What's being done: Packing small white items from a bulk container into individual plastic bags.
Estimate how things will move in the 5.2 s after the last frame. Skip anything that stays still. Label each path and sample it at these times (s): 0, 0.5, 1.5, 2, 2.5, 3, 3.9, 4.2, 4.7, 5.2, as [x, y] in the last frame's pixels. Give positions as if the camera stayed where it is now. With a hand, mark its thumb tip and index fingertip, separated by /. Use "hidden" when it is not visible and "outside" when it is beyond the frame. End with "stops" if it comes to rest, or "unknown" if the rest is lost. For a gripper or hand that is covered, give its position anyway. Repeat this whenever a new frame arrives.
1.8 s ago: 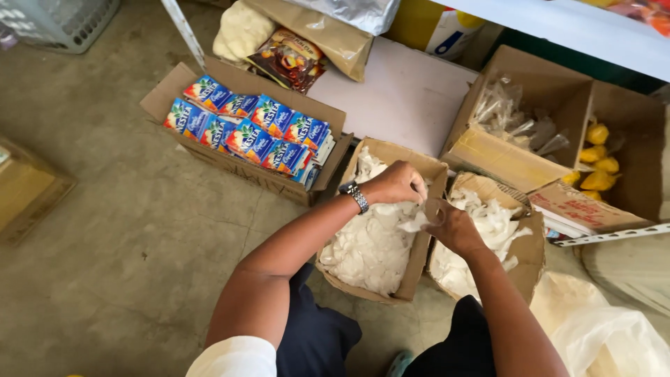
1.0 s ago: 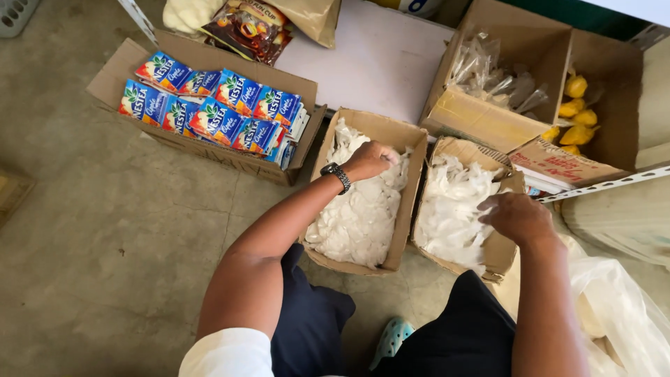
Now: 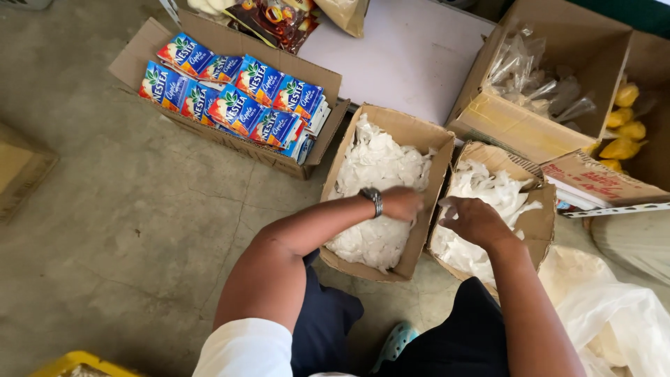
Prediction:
bunch of small white plastic packets: hidden hidden [410, 210] [411, 220] [413, 195] [417, 192] hidden hidden hidden hidden
left hand: [408, 216]/[407, 213] [414, 221]/[414, 220] [387, 167]/[387, 169] [392, 196]/[391, 191] [415, 160]/[408, 158] [435, 169]/[431, 162] [387, 148]/[390, 149] [369, 153]/[372, 154] [349, 176]/[349, 170] [377, 172]/[376, 171]
right hand: [442, 222]/[441, 208] [438, 222]/[436, 205] [423, 209]/[420, 204] [419, 223]/[435, 217] [422, 199]/[424, 199] [434, 189]/[439, 172] [483, 185]/[486, 182] [457, 193]/[458, 187] [439, 201]/[439, 193] [422, 204]/[422, 189]

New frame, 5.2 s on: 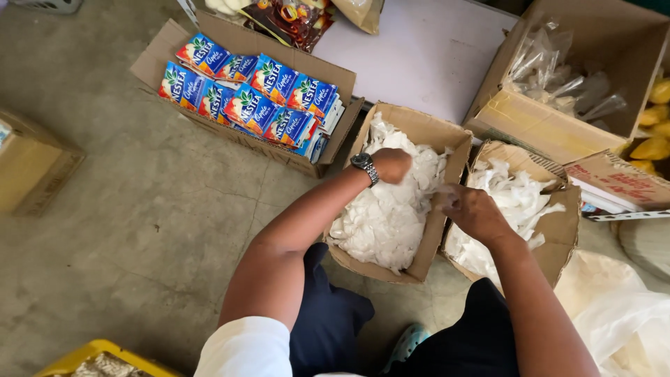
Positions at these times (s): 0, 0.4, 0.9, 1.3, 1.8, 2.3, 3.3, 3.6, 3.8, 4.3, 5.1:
bunch of small white plastic packets: [431, 199] [429, 200] [425, 198] [427, 195] [421, 201] [415, 213] [437, 197] [473, 183] [503, 195] hidden hidden
left hand: [394, 174]/[394, 172] [433, 195]/[442, 196] [412, 183]/[435, 174] [413, 176]/[434, 174] [416, 157]/[419, 158] [409, 187]/[408, 184] [449, 188]/[450, 185] [440, 165]/[451, 158] [404, 160]/[410, 157] [370, 168]/[371, 169] [364, 204]/[367, 198]
right hand: [441, 207]/[442, 192] [433, 202]/[441, 196] [432, 206]/[448, 209] [427, 208]/[432, 185] [431, 203]/[428, 197] [424, 218]/[427, 212] [441, 192]/[450, 184] [477, 191]/[485, 183] [507, 194]/[521, 188] [477, 196]/[488, 194] [430, 223]/[428, 204]

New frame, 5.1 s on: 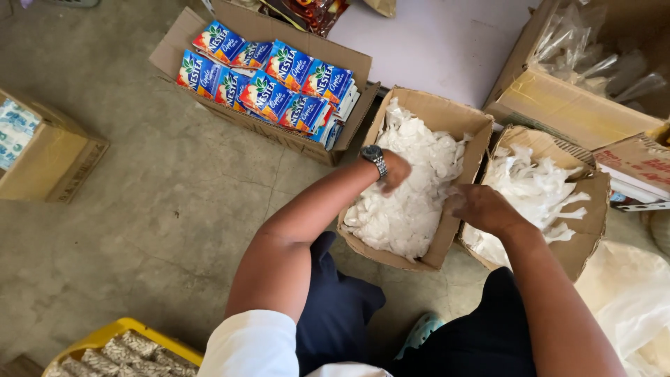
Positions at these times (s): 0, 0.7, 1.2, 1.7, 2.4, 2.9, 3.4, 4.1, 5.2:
bunch of small white plastic packets: [444, 197] [460, 183] [453, 197] [455, 188] [458, 194] [552, 178] hidden hidden hidden
left hand: [383, 193]/[386, 187] [424, 168]/[417, 167] [403, 216]/[401, 216] [434, 179]/[435, 174] [479, 174]/[482, 172] [443, 149]/[448, 148] [411, 153]/[417, 154] [408, 190]/[424, 170] [434, 172]/[450, 155]
right hand: [453, 213]/[450, 193] [457, 193]/[468, 194] [457, 200]/[468, 189] [458, 191]/[469, 186] [468, 189]/[473, 179] [568, 181]/[591, 170] [510, 189]/[521, 185] [465, 200]/[467, 191] [480, 158]/[478, 152]

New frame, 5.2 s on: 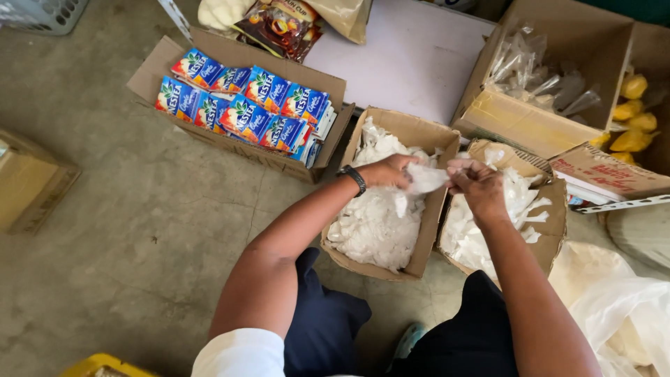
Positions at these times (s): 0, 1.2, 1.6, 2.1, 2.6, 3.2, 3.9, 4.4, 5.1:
bunch of small white plastic packets: [421, 180] [420, 199] [422, 206] [423, 192] [411, 224] [418, 210] [415, 188] [454, 177] hidden
left hand: [410, 185]/[424, 169] [404, 191]/[400, 189] [385, 187]/[384, 188] [424, 155]/[426, 156] [390, 164]/[391, 165] [403, 163]/[400, 166] [394, 156]/[398, 156] [436, 162]/[445, 150] [379, 156]/[384, 156]
right hand: [450, 170]/[448, 165] [429, 210]/[427, 203] [435, 207]/[428, 203] [432, 190]/[432, 191] [422, 228]/[414, 218] [422, 218]/[423, 213] [422, 196]/[422, 189] [459, 177]/[460, 171] [469, 224]/[474, 210]

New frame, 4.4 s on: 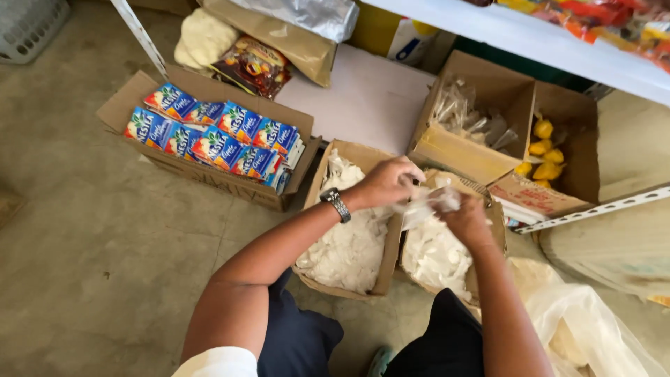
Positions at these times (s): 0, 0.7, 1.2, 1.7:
left hand: [413, 191]/[420, 182] [359, 189]/[364, 190] [348, 199]/[348, 182] [352, 193]/[354, 175]
right hand: [430, 207]/[431, 202] [441, 248]/[444, 236] [401, 262]/[402, 250] [395, 257]/[399, 245]

